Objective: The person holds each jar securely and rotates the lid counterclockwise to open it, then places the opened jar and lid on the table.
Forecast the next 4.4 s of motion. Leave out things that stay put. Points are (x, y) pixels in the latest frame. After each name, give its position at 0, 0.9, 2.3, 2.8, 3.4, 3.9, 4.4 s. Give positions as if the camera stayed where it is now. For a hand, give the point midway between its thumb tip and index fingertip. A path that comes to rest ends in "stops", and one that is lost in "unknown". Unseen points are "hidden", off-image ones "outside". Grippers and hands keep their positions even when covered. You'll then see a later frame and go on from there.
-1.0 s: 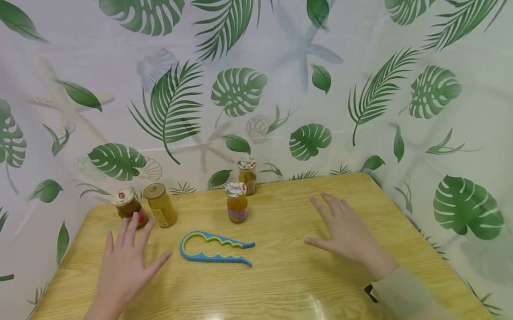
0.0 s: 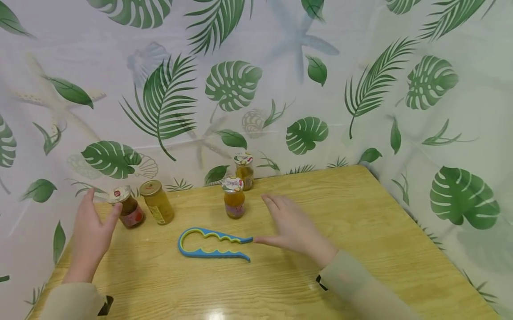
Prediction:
dark jam jar with red label: (130, 212) (130, 212) (131, 212) (132, 212) (131, 215) (134, 221) (142, 230)
white jar lid with red logo: (119, 194) (119, 194) (119, 195) (120, 194) (120, 197) (122, 204) (131, 214)
left hand: (126, 192) (126, 197) (140, 199) (144, 200) (145, 204) (144, 210) (152, 218)
right hand: (266, 212) (248, 227) (247, 239) (249, 246) (251, 247) (256, 249) (260, 250)

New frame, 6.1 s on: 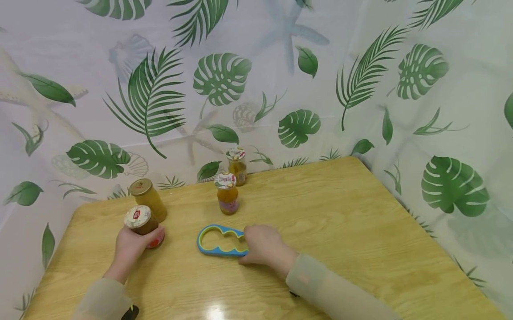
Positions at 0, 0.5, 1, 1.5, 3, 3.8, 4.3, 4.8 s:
dark jam jar with red label: (147, 230) (149, 231) (150, 232) (151, 233) (199, 249) (211, 249) stops
white jar lid with red logo: (138, 216) (140, 218) (141, 219) (143, 220) (193, 234) (208, 232) stops
blue and yellow jar opener: (230, 243) (230, 244) (231, 237) (233, 231) (218, 222) (227, 230) (228, 233) (228, 234)
left hand: (170, 218) (171, 220) (171, 221) (173, 222) (220, 236) (232, 232) stops
right hand: (253, 246) (254, 242) (257, 237) (260, 233) (246, 221) (255, 233) (257, 236) (257, 237)

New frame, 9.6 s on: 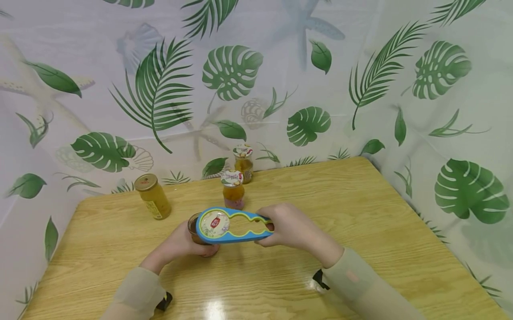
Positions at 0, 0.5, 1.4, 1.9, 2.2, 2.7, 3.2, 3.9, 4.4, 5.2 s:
dark jam jar with red label: (200, 236) (193, 230) (185, 227) (183, 228) (181, 229) (175, 230) stops
white jar lid with red logo: (215, 224) (216, 222) (212, 238) (209, 249) (207, 259) (202, 280) (189, 293) (183, 288) (178, 284) (182, 278)
blue and yellow jar opener: (236, 226) (237, 224) (234, 239) (232, 251) (230, 260) (223, 280) (214, 295) (207, 290) (204, 292) (202, 289)
left hand: (229, 228) (221, 226) (210, 222) (207, 223) (206, 224) (201, 225) stops
right hand: (267, 228) (268, 227) (266, 241) (265, 250) (264, 257) (259, 272) (246, 290) (237, 293) (227, 295) (219, 286)

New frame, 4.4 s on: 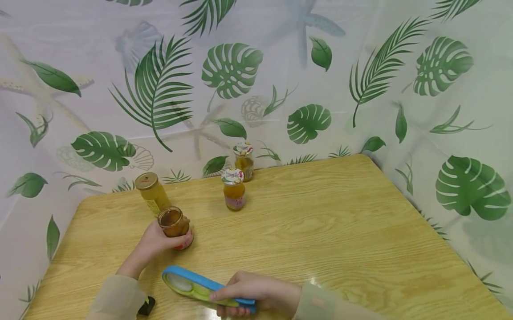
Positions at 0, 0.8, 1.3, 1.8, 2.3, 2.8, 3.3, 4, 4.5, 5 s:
blue and yellow jar opener: (205, 290) (203, 287) (201, 292) (200, 291) (201, 286) (208, 281) (218, 275) (235, 250) (241, 244) (251, 230)
left hand: (202, 222) (202, 222) (202, 222) (202, 221) (202, 222) (201, 222) (201, 221) (201, 221) (200, 221) (192, 215)
right hand: (228, 293) (220, 284) (222, 281) (218, 284) (218, 281) (227, 281) (238, 277) (261, 255) (267, 247) (278, 238)

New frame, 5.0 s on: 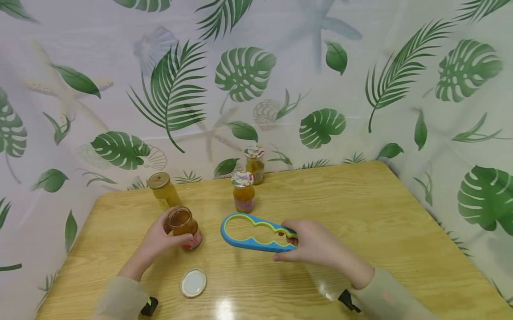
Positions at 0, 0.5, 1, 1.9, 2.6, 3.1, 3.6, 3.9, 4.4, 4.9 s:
blue and yellow jar opener: (259, 234) (265, 229) (268, 230) (268, 234) stops
yellow jar with gold lid: (164, 193) (164, 193) (164, 193) (166, 194) (170, 194) (180, 195) (194, 203) (203, 207) (216, 216) (222, 220)
left hand: (202, 216) (177, 195) (166, 175) (178, 180) (184, 184) (193, 188) (205, 194) (213, 198) (225, 206) (233, 203)

